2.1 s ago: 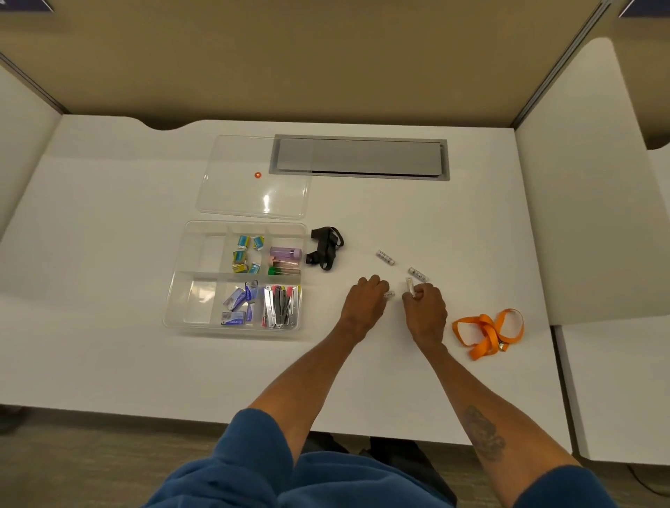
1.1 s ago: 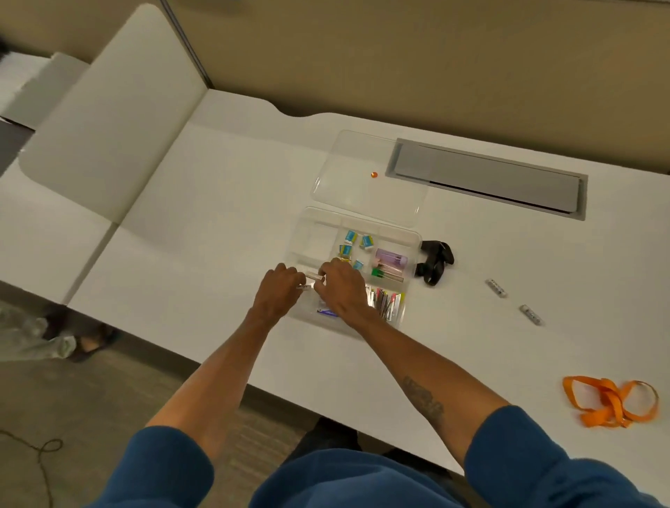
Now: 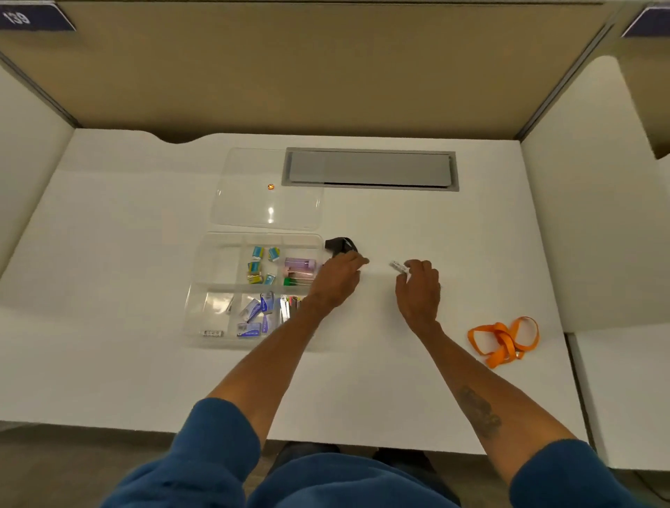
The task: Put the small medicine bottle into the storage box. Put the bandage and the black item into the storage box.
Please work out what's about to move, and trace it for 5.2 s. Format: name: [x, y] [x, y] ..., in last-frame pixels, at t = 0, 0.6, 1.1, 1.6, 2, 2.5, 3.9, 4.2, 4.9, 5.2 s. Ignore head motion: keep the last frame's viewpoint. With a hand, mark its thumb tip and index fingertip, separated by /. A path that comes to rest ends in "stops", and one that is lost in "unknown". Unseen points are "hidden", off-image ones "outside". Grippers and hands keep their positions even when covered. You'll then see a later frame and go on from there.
small white medicine bottle: [399, 267] [406, 274] [392, 266] [297, 250] [222, 290] hidden [215, 310] stops
small white medicine bottle: [433, 284] [433, 285] [413, 272] [322, 254] [239, 290] hidden [226, 300] stops
orange fabric strap: [504, 340] [504, 340] [504, 340] [504, 340] [504, 340] [504, 340] [504, 340] [492, 334] [361, 272] [307, 250]
left hand: [354, 273]/[363, 262] [395, 278]/[403, 272] [389, 266]/[390, 264] [294, 255]/[295, 248] [219, 292]/[219, 288] [204, 307]/[211, 303] [407, 307]/[408, 298] [411, 318]/[415, 306] [360, 250]/[372, 256] [306, 235]/[318, 240]
right hand: [405, 276]/[406, 267] [440, 293]/[439, 288] [413, 277]/[417, 276] [320, 260]/[324, 255] [237, 296]/[243, 292] [227, 313]/[229, 310] [482, 321]/[512, 313] [477, 338]/[484, 332] [368, 252]/[362, 256] [315, 236]/[313, 226]

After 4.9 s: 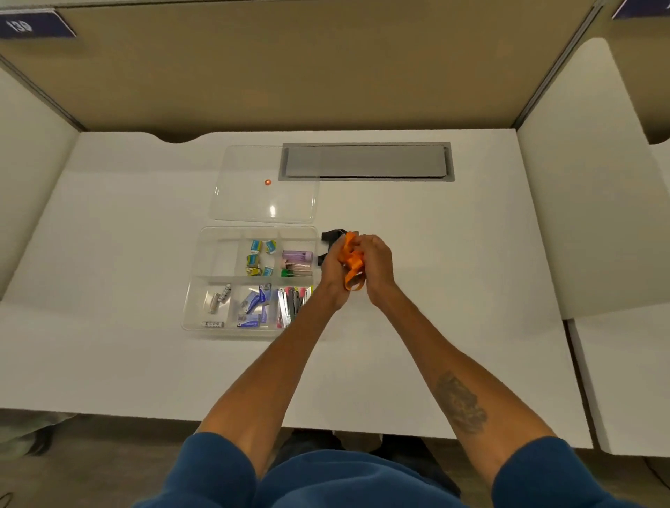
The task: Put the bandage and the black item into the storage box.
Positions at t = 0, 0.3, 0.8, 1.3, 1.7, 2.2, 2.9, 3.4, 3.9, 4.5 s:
orange fabric strap: [353, 261] [299, 240] [229, 246] [229, 252] [231, 242] [216, 265] stops
black bundled strap: [331, 241] [331, 241] [331, 241] [331, 241] [327, 246] [344, 254] [234, 247] [193, 238] [221, 243] [223, 247]
left hand: [349, 238]/[362, 245] [295, 225]/[309, 231] [217, 229]/[226, 234] [225, 244]/[225, 245] [228, 245]/[228, 239] [253, 235]/[257, 227] [226, 231]/[245, 230] [192, 231]/[191, 224] [206, 254]/[207, 240] [237, 267]/[220, 253]
right hand: [357, 241]/[352, 244] [305, 226]/[303, 217] [260, 228]/[262, 216] [346, 245]/[354, 230] [319, 267]/[330, 224] [343, 250]/[342, 249] [232, 250]/[234, 231] [214, 276]/[215, 277] [225, 269]/[222, 262] [241, 258]/[239, 250]

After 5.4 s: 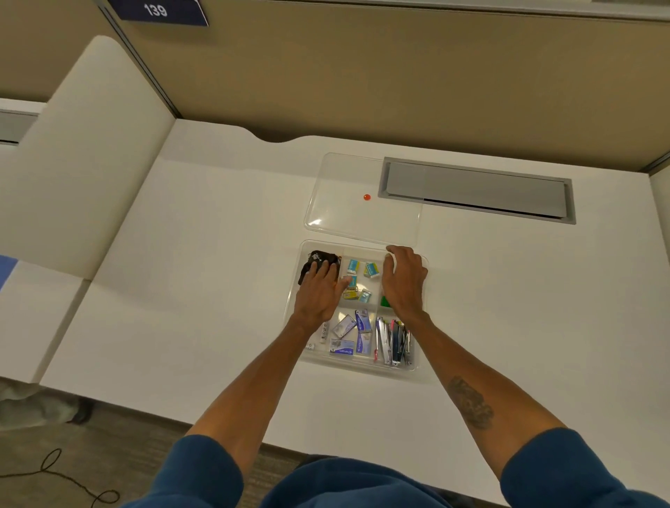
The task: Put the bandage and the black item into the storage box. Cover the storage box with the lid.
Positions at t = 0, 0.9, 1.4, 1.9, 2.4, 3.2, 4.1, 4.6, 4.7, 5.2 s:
clear plastic lid with orange dot: [366, 198] [367, 197] [364, 197] [360, 202] [355, 272] [355, 303] stops
left hand: [346, 275]/[332, 265] [320, 210]/[304, 201] [319, 197]/[307, 198] [295, 200]/[292, 200] [286, 271]/[283, 264] [287, 309]/[283, 299] [301, 294]/[295, 272] [331, 297]/[299, 275] [331, 297]/[298, 275] [333, 294]/[309, 268]
right hand: [391, 257]/[388, 250] [408, 221]/[427, 206] [398, 205]/[418, 197] [420, 208]/[430, 202] [424, 289]/[430, 280] [424, 320]/[429, 309] [400, 306]/[411, 283] [386, 308]/[409, 284] [386, 309]/[410, 285] [386, 299]/[408, 275]

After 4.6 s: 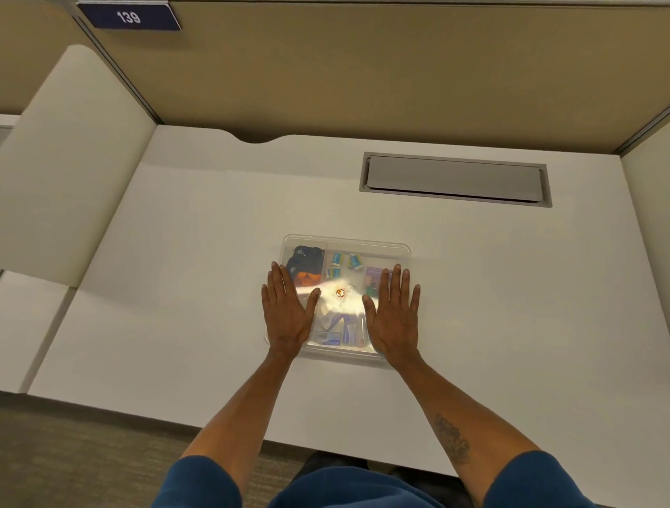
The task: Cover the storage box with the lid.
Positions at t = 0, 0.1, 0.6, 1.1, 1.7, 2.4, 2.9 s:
left hand: [315, 289]/[282, 269] [314, 289]/[282, 269] [317, 286]/[292, 261] [322, 264]/[305, 235] [320, 263]/[304, 238] [315, 301]/[293, 280] [315, 301]/[294, 279]
right hand: [369, 297]/[391, 273] [370, 297]/[391, 273] [369, 287]/[389, 263] [373, 268]/[393, 244] [372, 268]/[391, 244] [367, 296]/[386, 271] [364, 318]/[386, 290]

